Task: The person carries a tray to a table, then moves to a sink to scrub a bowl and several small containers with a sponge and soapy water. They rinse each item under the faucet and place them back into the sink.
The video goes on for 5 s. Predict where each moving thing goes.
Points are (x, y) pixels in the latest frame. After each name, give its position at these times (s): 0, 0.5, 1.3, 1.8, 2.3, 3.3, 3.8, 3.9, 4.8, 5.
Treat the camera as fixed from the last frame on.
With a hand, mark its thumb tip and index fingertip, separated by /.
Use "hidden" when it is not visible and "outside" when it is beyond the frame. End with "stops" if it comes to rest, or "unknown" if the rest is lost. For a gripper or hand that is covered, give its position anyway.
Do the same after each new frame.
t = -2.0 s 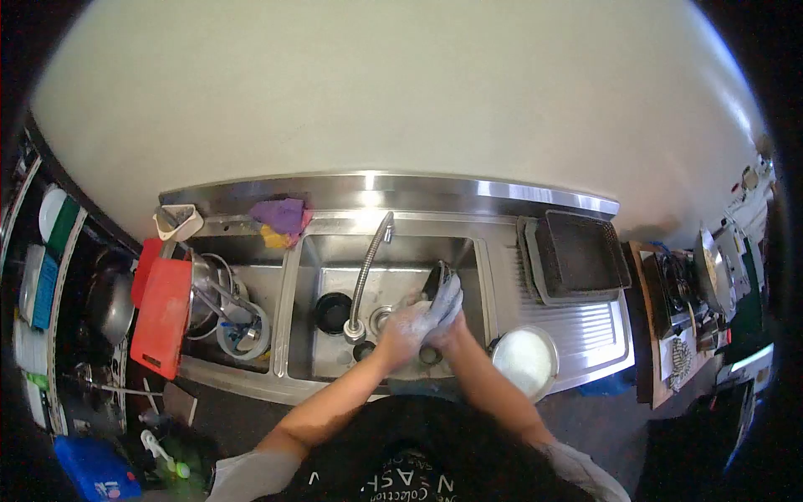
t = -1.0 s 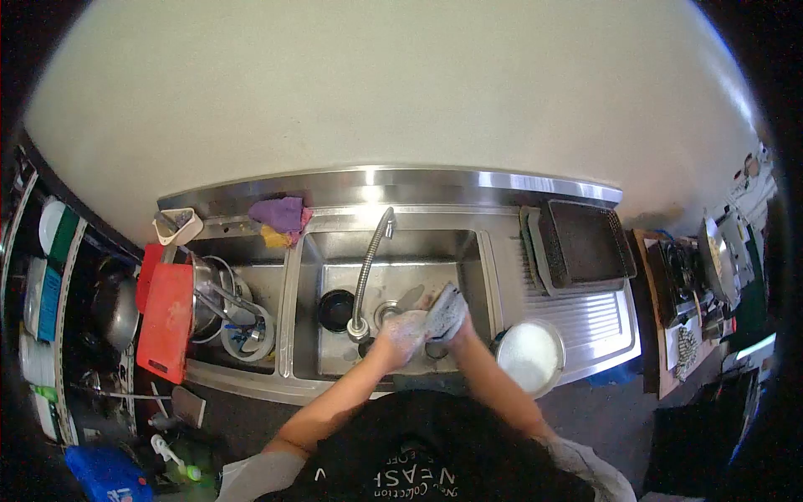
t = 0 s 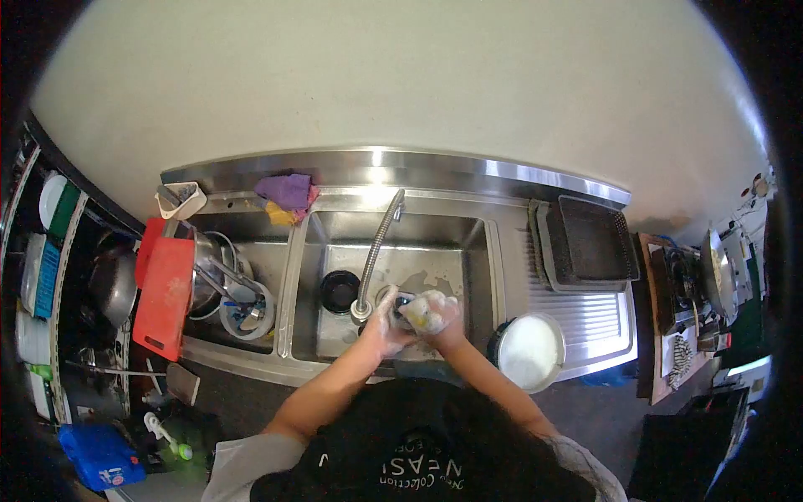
yellow and green sponge: (419, 316) (419, 303) (426, 314) (530, 344) (531, 346) (524, 357) (520, 336) (484, 324) hidden hidden
black bowl: (406, 312) (416, 312) (427, 316) (434, 299) (439, 302) stops
black bowl: (340, 291) (340, 291) (340, 291) (340, 291) (340, 291) (342, 288) (361, 302) (394, 323) (449, 302) (441, 286)
left hand: (401, 296)/(417, 298) (409, 302)/(412, 295) (416, 303)/(421, 300) (422, 300)/(419, 302) (385, 307)/(381, 297) (355, 299)/(345, 296) (371, 320)/(367, 316) (387, 334)/(384, 330) (438, 308)/(437, 305) (434, 309)/(430, 301)
right hand: (413, 318)/(414, 306) (413, 304)/(418, 295) (418, 319)/(416, 306) (524, 346)/(532, 333) (527, 355)/(536, 333) (510, 360)/(527, 344) (503, 337)/(531, 325) (469, 330)/(490, 309) (458, 289)/(442, 284) (441, 297)/(442, 280)

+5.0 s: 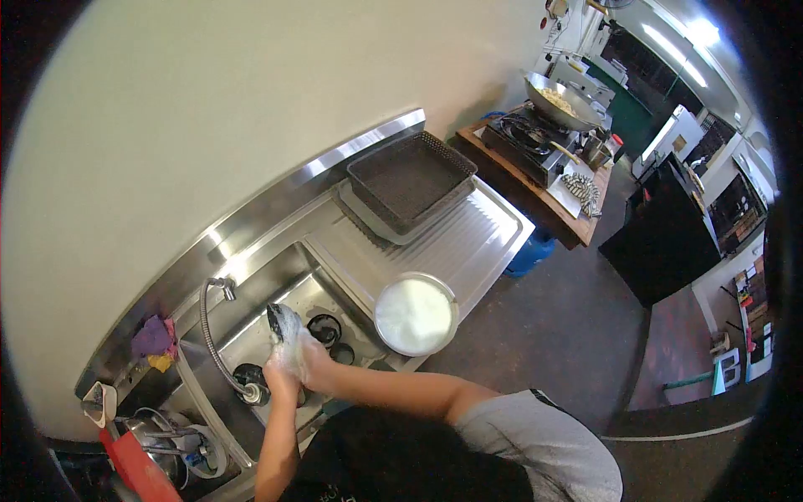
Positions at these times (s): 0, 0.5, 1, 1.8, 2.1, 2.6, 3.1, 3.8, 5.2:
yellow and green sponge: hidden (301, 356) (304, 329) (306, 354) (296, 353) (278, 350) (289, 348) (299, 371) (312, 326)
black bowl: (285, 330) (286, 337) (297, 352) (288, 335) (292, 340) (279, 360) (293, 362) (310, 359) (321, 328)
left hand: (295, 352)/(289, 347) (294, 359)/(296, 349) (295, 364)/(292, 372) (296, 357)/(295, 354) (281, 357)/(284, 350) (261, 355)/(281, 345) (269, 361)/(284, 359) (288, 360)/(290, 352) (265, 390)/(263, 392)
right hand: (289, 340)/(283, 324) (291, 336)/(283, 335) (295, 332)/(291, 333) (300, 328)/(286, 328) (303, 313)/(289, 321) (272, 361)/(277, 353) (293, 363)/(287, 346) (302, 374)/(295, 368) (309, 335)/(307, 322)

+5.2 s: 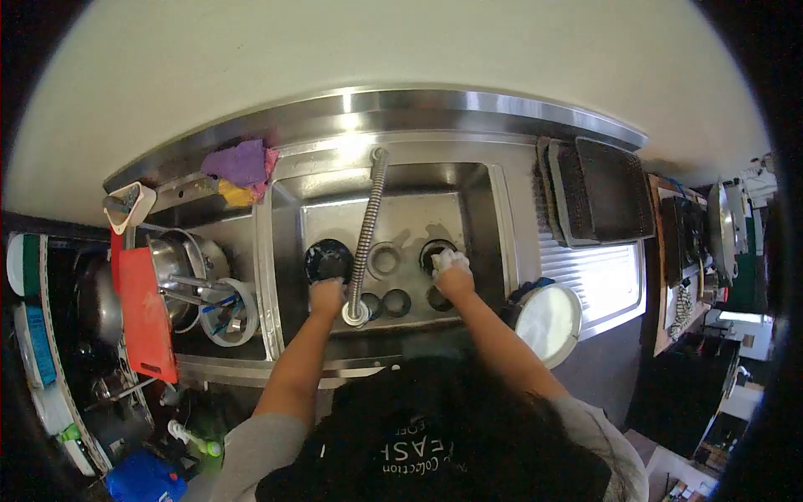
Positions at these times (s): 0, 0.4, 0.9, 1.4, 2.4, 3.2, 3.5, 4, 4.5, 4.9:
yellow and green sponge: (445, 262) (555, 308) (549, 331) (462, 292) hidden (452, 326) (459, 278) (425, 317) (439, 302) (452, 295)
black bowl: (329, 261) (357, 284) (418, 318) (446, 332) (458, 293) (426, 312) (427, 305) (440, 305) (452, 304) (435, 291)
left hand: (344, 289)/(339, 288) (367, 311)/(362, 305) (415, 313)/(418, 303) (430, 317)/(444, 310) (439, 318)/(434, 305) (414, 314)/(421, 301) (409, 304)/(412, 291) (409, 286)/(413, 268) (434, 290)/(425, 266) (411, 274)/(407, 255)
right hand: (437, 270)/(443, 254) (555, 306)/(564, 287) (537, 339)/(548, 315) (445, 312)/(444, 292) (484, 274)/(453, 269) (437, 327)/(444, 311) (453, 286)/(456, 265) (424, 332)/(420, 314) (435, 305)/(431, 294) (450, 320)/(447, 305)

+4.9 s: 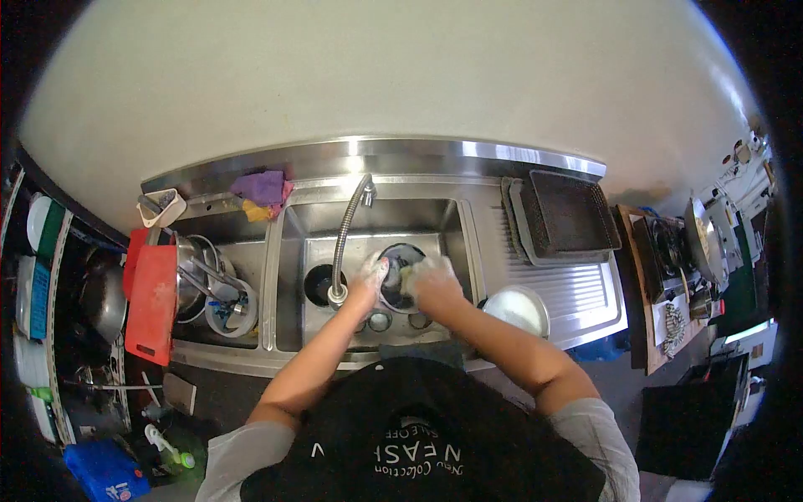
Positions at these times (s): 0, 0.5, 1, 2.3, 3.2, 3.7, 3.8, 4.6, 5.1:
yellow and green sponge: (415, 276) (395, 290) (399, 279) hidden (416, 251) (410, 253) (409, 246) (511, 308) (401, 278)
black bowl: (403, 277) (408, 276) (406, 279) (394, 291) (423, 244) stops
black bowl: (324, 285) (324, 285) (324, 285) (324, 285) (324, 285) (326, 281) (325, 279) (394, 305) (401, 296)
left hand: (384, 261)/(383, 254) (387, 260)/(384, 248) (390, 266)/(387, 251) (392, 291)/(384, 269) (325, 307)/(327, 300) (330, 302)/(333, 298) (330, 301)/(331, 296) (390, 299)/(394, 291) (399, 297)/(404, 287)
right hand: (414, 297)/(411, 286) (395, 299)/(394, 292) (388, 287)/(387, 281) (404, 267)/(383, 268) (422, 259)/(419, 253) (408, 260)/(408, 249) (407, 252)/(406, 241) (495, 315)/(499, 298) (397, 289)/(395, 275)

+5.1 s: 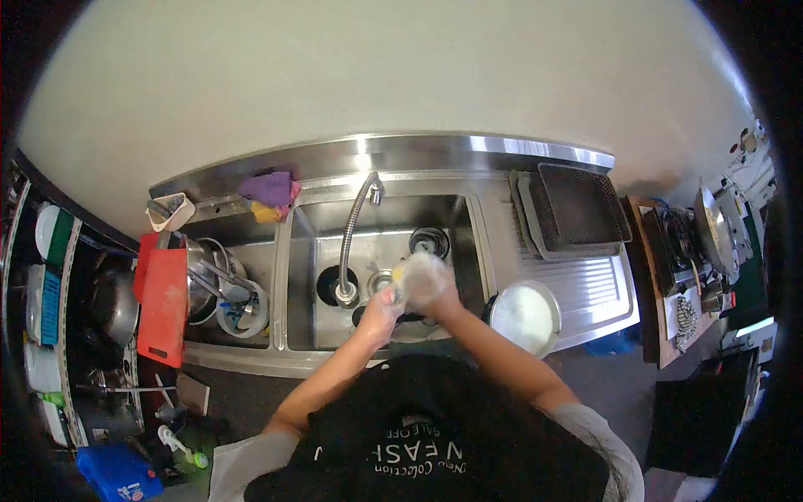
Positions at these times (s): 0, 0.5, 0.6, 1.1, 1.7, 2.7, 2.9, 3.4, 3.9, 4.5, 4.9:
yellow and green sponge: (409, 275) hidden hidden hidden (454, 260) (389, 299) (408, 269) (399, 280) (414, 258) (406, 256) (403, 305)
black bowl: (410, 292) (428, 270) (412, 254) (412, 254) (406, 272) (400, 272) (406, 282) (411, 274) (406, 279) (407, 276) (416, 285)
left hand: (407, 293)/(413, 283) (418, 293)/(425, 283) (421, 289)/(424, 276) (420, 292)/(428, 278) (373, 264)/(390, 264) (375, 261)/(383, 253) (387, 263)/(394, 259) (389, 265)/(388, 253) (384, 263)/(389, 255) (387, 257)/(393, 259) (393, 276)/(403, 280)
right hand: (405, 286)/(403, 271) (434, 262)/(418, 259) (426, 269)/(408, 262) (440, 260)/(430, 246) (440, 252)/(434, 252) (393, 303)/(390, 296) (417, 293)/(411, 282) (392, 285)/(392, 280) (422, 280)/(421, 272) (418, 274)/(417, 269) (394, 320)/(397, 305)

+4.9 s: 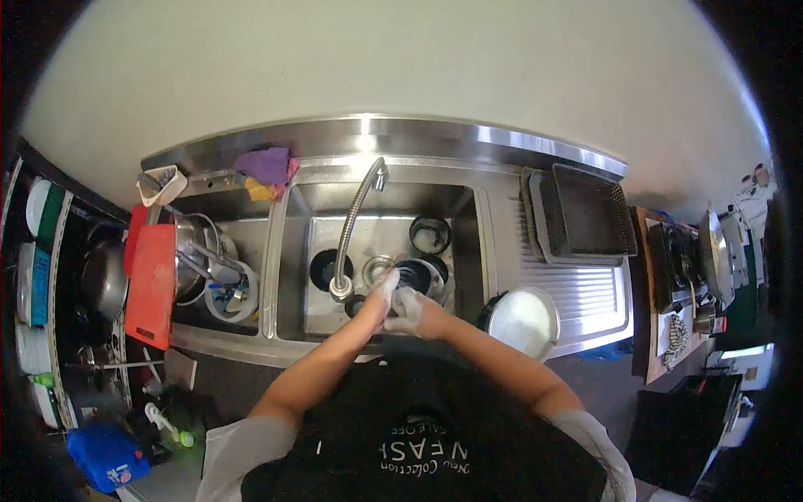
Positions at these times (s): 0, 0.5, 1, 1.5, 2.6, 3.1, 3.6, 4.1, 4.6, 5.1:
yellow and green sponge: (401, 305) (421, 246) (427, 233) (525, 290) (435, 268) (448, 253) (422, 275) (432, 281) (434, 264) (423, 276)
black bowl: (417, 284) (431, 236) (426, 227) (431, 232) stops
black bowl: (330, 270) (330, 270) (330, 272) (322, 265) (415, 289) (436, 287) (404, 255) (404, 258) (394, 282) (400, 282)
left hand: (392, 271)/(402, 275) (356, 291)/(357, 286) (331, 297)/(330, 295) (327, 274)/(319, 273) (411, 295)/(421, 289) (432, 296)/(426, 299) (410, 297)/(419, 282) (407, 294)/(412, 283) (363, 262)/(387, 266) (387, 283)/(395, 278)
right hand: (392, 321)/(395, 305) (423, 262)/(424, 248) (423, 243)/(427, 231) (529, 293)/(530, 265) (421, 274)/(419, 258) (446, 241)/(427, 237) (436, 258)/(419, 259) (434, 260)/(423, 262) (415, 263)/(420, 260) (412, 281)/(414, 266)

